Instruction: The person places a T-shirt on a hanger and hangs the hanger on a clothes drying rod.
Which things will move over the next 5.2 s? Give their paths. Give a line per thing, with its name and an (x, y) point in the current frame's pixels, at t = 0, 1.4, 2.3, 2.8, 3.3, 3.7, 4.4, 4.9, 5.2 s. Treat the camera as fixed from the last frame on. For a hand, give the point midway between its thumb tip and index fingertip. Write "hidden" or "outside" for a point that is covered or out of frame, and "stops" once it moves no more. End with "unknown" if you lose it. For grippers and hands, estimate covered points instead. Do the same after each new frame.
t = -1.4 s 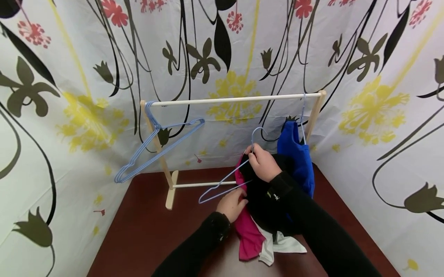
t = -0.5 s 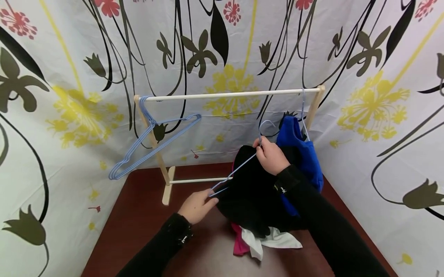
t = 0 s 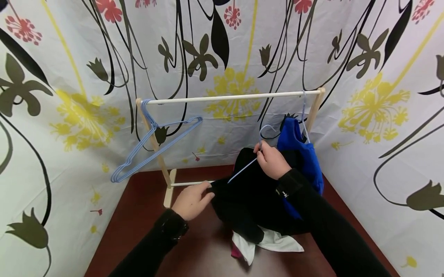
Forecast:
light blue hanger: (247, 165) (243, 161) (242, 165) (239, 163) (249, 159) (262, 144) (278, 124) (282, 123) (283, 126)
black T-shirt: (251, 199) (251, 198) (251, 197) (250, 197) (255, 198) (261, 192) (273, 188) (276, 198) (277, 203)
left hand: (215, 195) (225, 190) (221, 197) (220, 195) (233, 195) (244, 197) (271, 168) (286, 162) (289, 165)
right hand: (260, 151) (268, 156) (296, 139) (286, 143) (260, 150) (268, 133) (279, 114) (285, 118) (286, 123)

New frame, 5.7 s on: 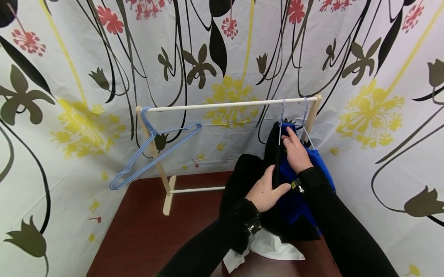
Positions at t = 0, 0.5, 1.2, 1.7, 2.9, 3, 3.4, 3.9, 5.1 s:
black T-shirt: (276, 206) (267, 167) stops
light blue hanger: (156, 153) (156, 153) (156, 153) (156, 153) (158, 149) (159, 149) (169, 146) (170, 146) (188, 161)
left hand: (283, 174) (260, 183) (193, 192) (156, 169) (139, 162) (142, 164) (154, 167) (160, 166) (180, 186)
right hand: (290, 132) (267, 138) (252, 174) (259, 180) (258, 182) (259, 182) (258, 183) (256, 185) (251, 190)

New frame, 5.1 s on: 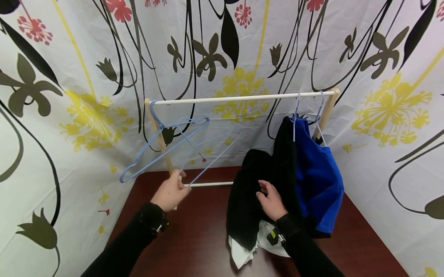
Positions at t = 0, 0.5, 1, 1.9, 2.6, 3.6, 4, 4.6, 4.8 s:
light blue hanger: (198, 156) (210, 169) (211, 174) (216, 179) (219, 181) (224, 180) (226, 179) (231, 176) (232, 175)
black T-shirt: (247, 197) (247, 197) (246, 202) (263, 201) (265, 202) (263, 201) stops
left hand: (189, 182) (198, 199) (201, 203) (204, 208) (208, 208) (211, 208) (213, 207) (221, 202) (222, 201)
right hand: (261, 187) (241, 185) (235, 185) (265, 172) (267, 172) (268, 159) (267, 158) (257, 160) (255, 158)

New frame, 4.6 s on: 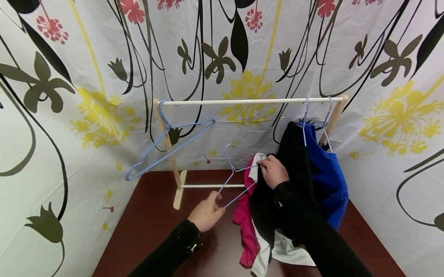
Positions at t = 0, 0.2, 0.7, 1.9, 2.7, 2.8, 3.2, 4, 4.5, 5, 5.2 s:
light blue hanger: (237, 178) (237, 177) (240, 177) (246, 184) (254, 176) (255, 174) (266, 154) (255, 175) (253, 171) stops
black T-shirt: (266, 203) (266, 204) (261, 203) (262, 207) (254, 209) (254, 209) (251, 211) (251, 213) (254, 207) stops
left hand: (225, 205) (226, 203) (233, 199) (241, 204) (221, 206) (219, 206) (226, 198) (240, 195) (234, 202) (228, 203) (225, 203)
right hand: (262, 164) (261, 162) (249, 164) (257, 161) (270, 154) (270, 155) (263, 160) (257, 166) (267, 166) (283, 165) (289, 162)

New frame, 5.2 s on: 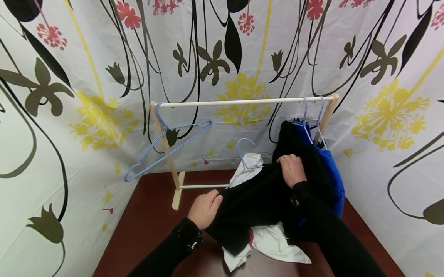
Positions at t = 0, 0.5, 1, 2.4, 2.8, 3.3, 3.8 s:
light blue hanger: (246, 168) (238, 165) (242, 161) (276, 134) (281, 132) stops
black T-shirt: (253, 202) (253, 199) (254, 197) (281, 198) (286, 200) (288, 199) (283, 185)
left hand: (221, 201) (216, 201) (227, 200) (272, 171) (278, 166) (281, 167) (284, 169)
right hand: (284, 160) (295, 159) (283, 155) (281, 128) (286, 126) (286, 132) (286, 139)

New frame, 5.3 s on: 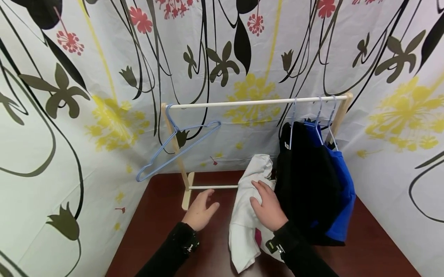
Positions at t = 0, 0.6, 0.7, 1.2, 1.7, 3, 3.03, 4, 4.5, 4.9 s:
light blue hanger: (179, 148) (179, 148) (179, 148) (181, 143) (184, 143) (194, 136) (194, 136) (215, 169) (220, 175) (222, 178)
left hand: (217, 197) (173, 171) (167, 164) (159, 155) (165, 159) (187, 163) (187, 164) (203, 199) (208, 204) (210, 207)
right hand: (255, 190) (269, 195) (268, 195) (270, 197) (271, 198) (270, 198) (271, 198) (246, 199) (234, 193) (244, 204)

